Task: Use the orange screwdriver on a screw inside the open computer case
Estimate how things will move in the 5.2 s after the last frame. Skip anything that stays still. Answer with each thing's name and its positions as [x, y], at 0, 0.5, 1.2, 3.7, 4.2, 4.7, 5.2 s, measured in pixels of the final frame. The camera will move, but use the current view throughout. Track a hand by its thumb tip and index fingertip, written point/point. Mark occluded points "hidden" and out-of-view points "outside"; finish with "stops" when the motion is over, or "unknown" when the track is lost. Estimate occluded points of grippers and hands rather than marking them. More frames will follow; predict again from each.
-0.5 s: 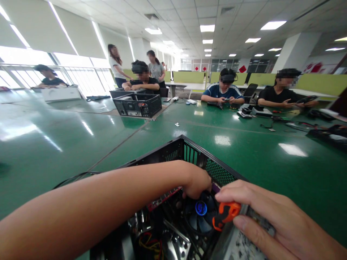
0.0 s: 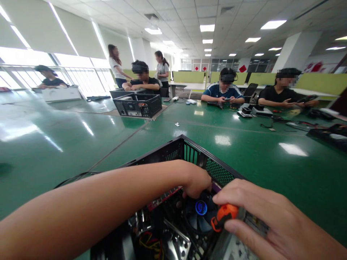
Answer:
orange and black screwdriver: [223, 216] [233, 180] [229, 184] [222, 212] [236, 182] [234, 183] [231, 183]
left hand: [195, 196]/[199, 201] [193, 196]/[205, 199] [193, 195]/[207, 198] unknown
right hand: [229, 217]/[213, 205] [241, 188]/[223, 167] [236, 187]/[220, 171] [234, 213]/[214, 199] [245, 186]/[232, 172] [239, 187]/[226, 173] [238, 186]/[222, 168]

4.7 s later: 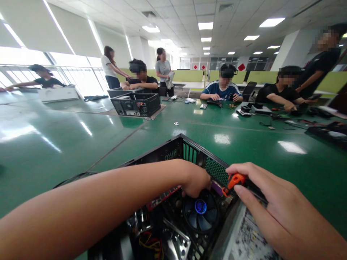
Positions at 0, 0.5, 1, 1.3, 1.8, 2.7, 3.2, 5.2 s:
orange and black screwdriver: [233, 182] [230, 182] [233, 185] [236, 186] [238, 182] [238, 189] [240, 182] [249, 184]
right hand: [238, 186]/[225, 172] [238, 185]/[221, 168] [233, 189]/[223, 176] [234, 188]/[224, 174] [245, 187]/[225, 169] [240, 193]/[230, 187] [248, 187]/[227, 169] [258, 188]/[239, 162]

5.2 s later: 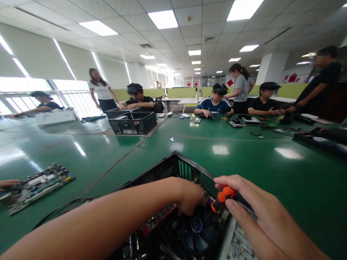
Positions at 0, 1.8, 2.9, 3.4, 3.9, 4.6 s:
orange and black screwdriver: [223, 196] [216, 224] [223, 195] [223, 196] [224, 195] [212, 223]
left hand: [191, 211]/[204, 214] [192, 211]/[200, 214] [188, 211]/[203, 212] [189, 212]/[204, 212] [188, 211]/[204, 212] [190, 214]/[196, 218]
right hand: [230, 199]/[215, 179] [223, 232]/[204, 217] [225, 197]/[212, 184] [224, 198]/[213, 187] [228, 196]/[213, 182] [218, 223]/[204, 213]

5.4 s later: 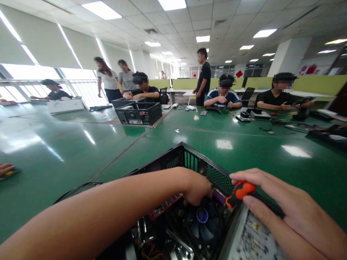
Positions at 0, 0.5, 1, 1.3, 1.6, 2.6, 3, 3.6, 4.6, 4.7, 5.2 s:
orange and black screwdriver: [238, 193] [233, 194] [235, 196] [238, 192] [237, 190] [227, 215] [220, 217] [231, 185] [231, 193] [237, 188] [233, 223]
right hand: [242, 201]/[227, 179] [236, 203]/[226, 183] [235, 203]/[226, 182] [238, 198]/[228, 175] [237, 191]/[226, 173] [235, 219]/[223, 204] [226, 220]/[215, 209] [235, 190]/[225, 179] [231, 195]/[222, 186] [238, 192]/[225, 179] [236, 229]/[216, 209]

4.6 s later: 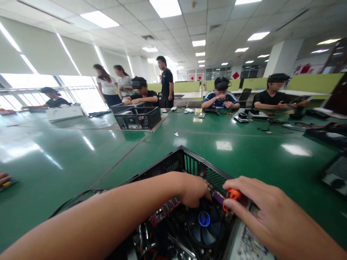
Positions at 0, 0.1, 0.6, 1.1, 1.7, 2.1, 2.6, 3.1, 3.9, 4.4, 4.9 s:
orange and black screwdriver: [231, 197] [236, 192] [233, 227] [234, 215] [244, 195] [233, 204] [247, 192] [239, 195] [238, 192] [228, 225] [220, 225]
left hand: [197, 204]/[212, 205] [197, 205]/[213, 206] [197, 208]/[206, 211] [196, 209]/[210, 210] [195, 209]/[214, 208] [196, 209]/[214, 207] [197, 207]/[213, 204] [197, 206]/[213, 204] [198, 206]/[212, 206] [196, 205]/[210, 210] [195, 207]/[209, 209]
right hand: [230, 199]/[222, 190] [237, 196]/[225, 183] [236, 233]/[216, 214] [240, 218]/[220, 196] [245, 196]/[226, 181] [235, 206]/[218, 194] [247, 191]/[233, 181] [242, 193]/[227, 184] [235, 198]/[227, 188] [232, 225]/[213, 215] [226, 231]/[207, 215]

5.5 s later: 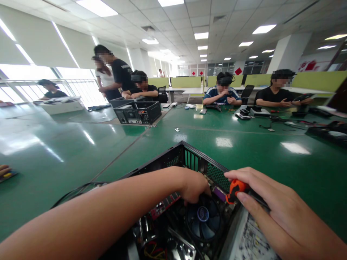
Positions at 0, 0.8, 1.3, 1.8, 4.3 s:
orange and black screwdriver: [235, 190] [235, 195] [236, 191] [226, 223] [235, 200]
right hand: [241, 193]/[226, 179] [234, 196]/[226, 188] [243, 198]/[230, 183] [235, 223]/[217, 212] [239, 204]/[226, 188]

